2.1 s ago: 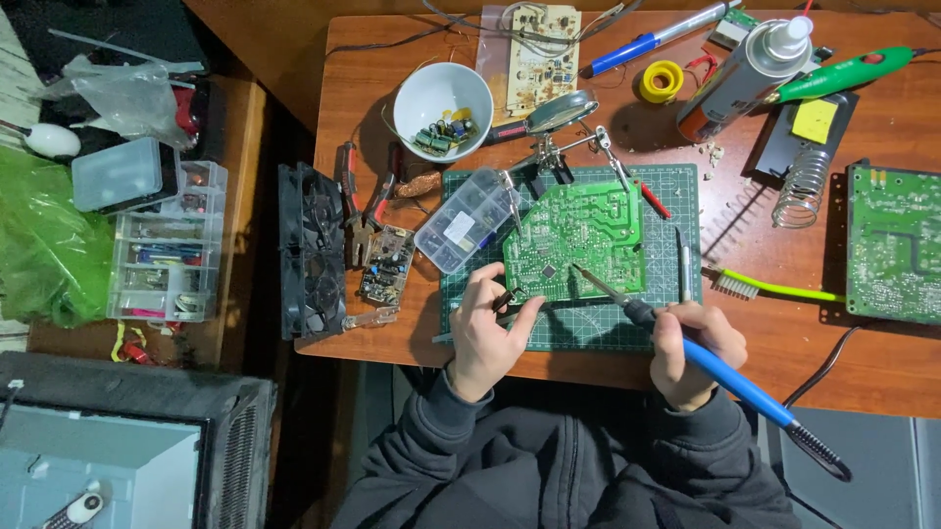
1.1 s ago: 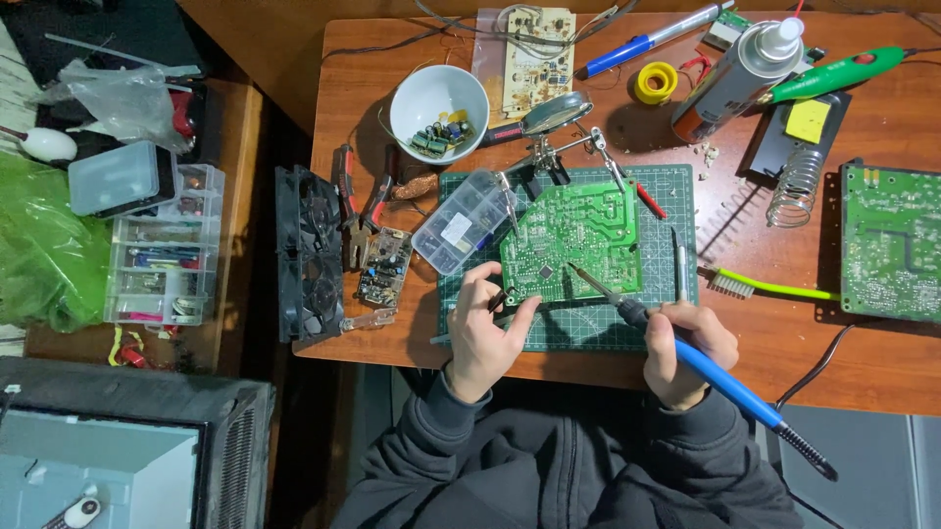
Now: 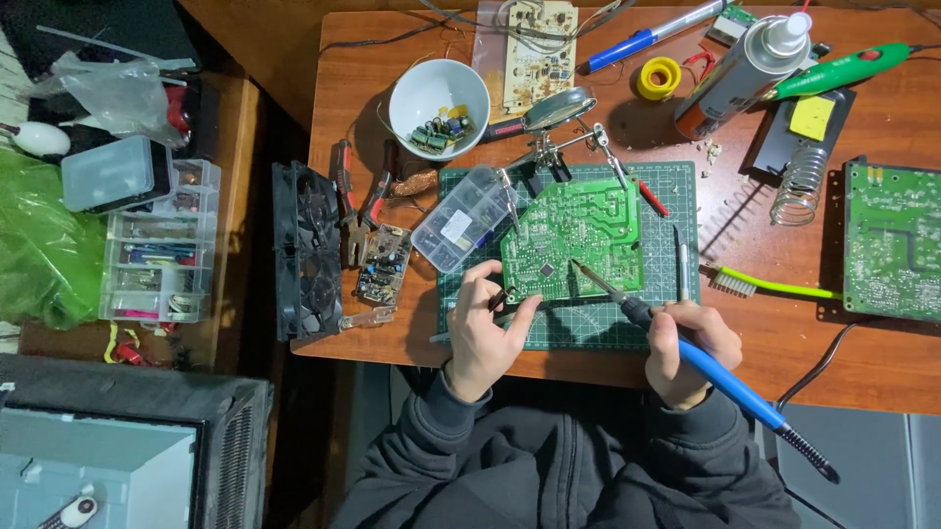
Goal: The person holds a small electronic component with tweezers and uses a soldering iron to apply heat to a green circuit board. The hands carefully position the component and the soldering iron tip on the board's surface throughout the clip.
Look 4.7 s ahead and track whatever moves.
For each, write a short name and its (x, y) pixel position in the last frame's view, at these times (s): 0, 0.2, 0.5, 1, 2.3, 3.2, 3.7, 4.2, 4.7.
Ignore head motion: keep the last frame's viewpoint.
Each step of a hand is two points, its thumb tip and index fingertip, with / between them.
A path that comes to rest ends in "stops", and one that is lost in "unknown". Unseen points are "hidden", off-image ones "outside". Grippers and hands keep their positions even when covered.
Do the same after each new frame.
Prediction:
blue soldering iron: (700, 360) (696, 359) (697, 360) (699, 361) (699, 361) (706, 363) (717, 372) (741, 373) (735, 382)
black tweezers: (497, 300) (498, 300) (497, 301) (497, 300) (499, 300) (494, 305) (518, 348) (548, 331) (552, 319)
left hand: (538, 297)/(500, 315) (538, 299)/(500, 315) (538, 300)/(500, 315) (538, 299)/(500, 315) (538, 300)/(500, 315) (533, 295)/(496, 315) (513, 373)/(513, 346) (548, 340)/(553, 326) (545, 326)/(547, 318)
right hand: (661, 309)/(656, 315) (659, 308)/(655, 314) (659, 309)/(655, 315) (662, 310)/(655, 316) (660, 308)/(656, 316) (671, 315)/(664, 321) (697, 325)/(689, 330) (725, 323)/(714, 326) (708, 335)/(698, 334)

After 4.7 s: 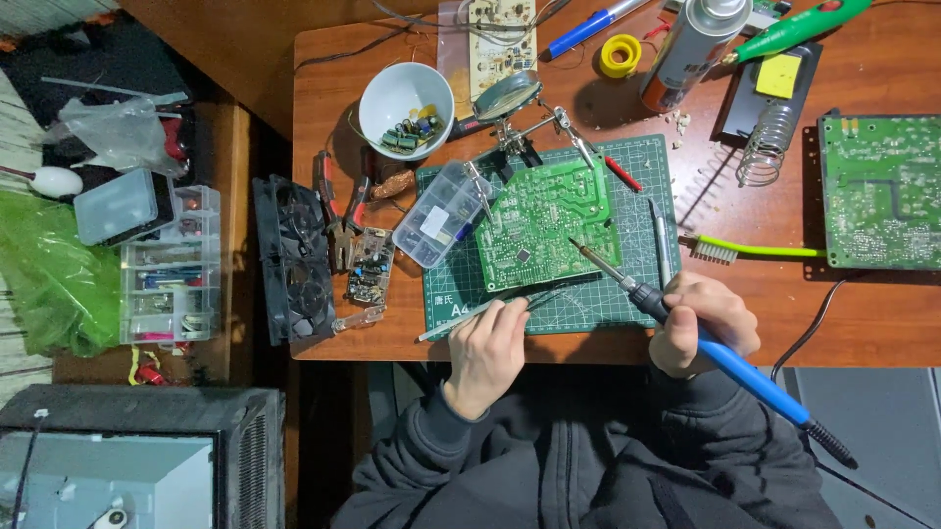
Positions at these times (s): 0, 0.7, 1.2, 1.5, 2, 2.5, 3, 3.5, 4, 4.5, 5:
black tweezers: (532, 303) (532, 300) (537, 310) (507, 286) (534, 302) (534, 301) (536, 303) (535, 306) (534, 305) (533, 311) (506, 280)
left hand: (525, 311)/(527, 302) (523, 313)/(534, 303) (530, 318)/(536, 311) (501, 290)/(502, 278) (532, 312)/(535, 302) (531, 308)/(534, 302) (530, 306)/(533, 304) (532, 312)/(533, 308) (531, 312)/(533, 309) (526, 315)/(529, 312) (498, 288)/(503, 280)
right hand: (681, 303)/(673, 303) (673, 302)/(664, 302) (693, 297)/(685, 299) (699, 292)/(696, 294) (692, 296)/(690, 295) (687, 297)/(687, 297) (686, 296)/(682, 297) (685, 291)/(678, 297) (683, 290)/(677, 296) (688, 291)/(681, 296) (689, 296)/(681, 299)

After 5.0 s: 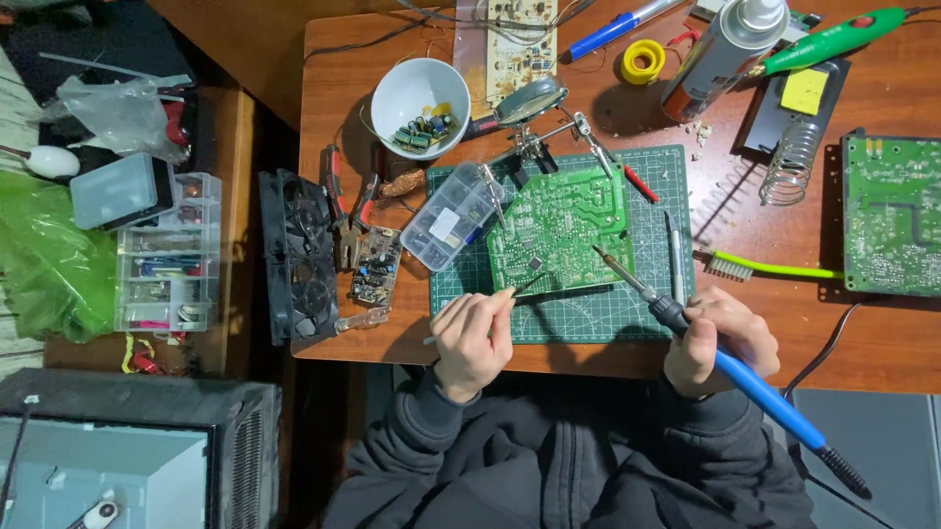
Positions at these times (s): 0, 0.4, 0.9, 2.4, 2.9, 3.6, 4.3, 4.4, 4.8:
blue soldering iron: (726, 364) (709, 373) (716, 372) (722, 366) (721, 361) (710, 359) (699, 362) stops
black tweezers: (519, 289) (519, 293) (514, 289) (542, 267) (542, 268) (549, 261) stops
left hand: (510, 297)/(515, 290) (515, 301)/(517, 293) (507, 299)/(509, 290) (532, 279)/(535, 272) (535, 275)/(538, 268) (543, 271)/(546, 264) stops
right hand: (707, 317)/(697, 318) (681, 325)/(676, 327) (688, 319)/(681, 318) (694, 314)/(681, 317) (695, 306)/(684, 311) (676, 304)/(669, 309) (665, 306)/(658, 309) (665, 305)/(659, 310) (659, 297)/(653, 303)

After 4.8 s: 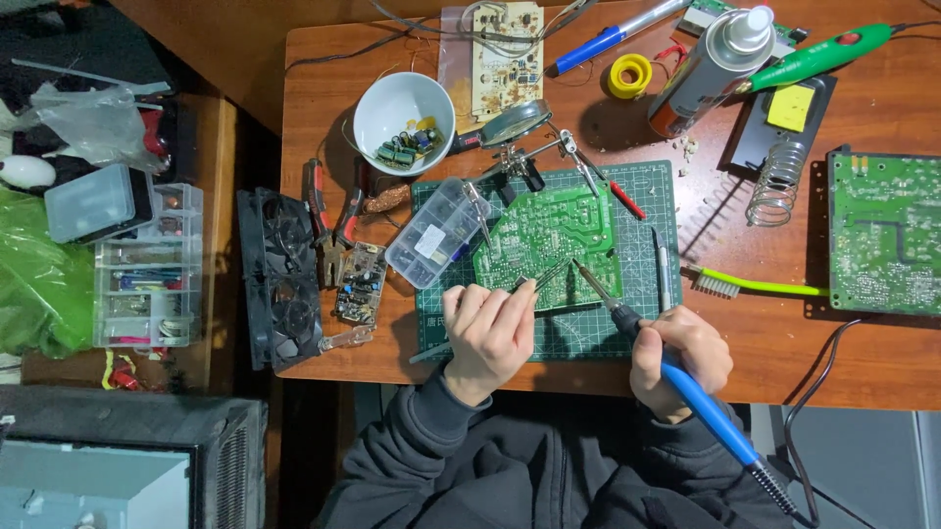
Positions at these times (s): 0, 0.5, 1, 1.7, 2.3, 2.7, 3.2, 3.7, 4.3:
black tweezers: (537, 284) (535, 286) (529, 283) (526, 292) (526, 300) stops
left hand: (532, 292)/(535, 285) (529, 293)/(531, 284) (526, 295)/(526, 284) (522, 307)/(522, 298) stops

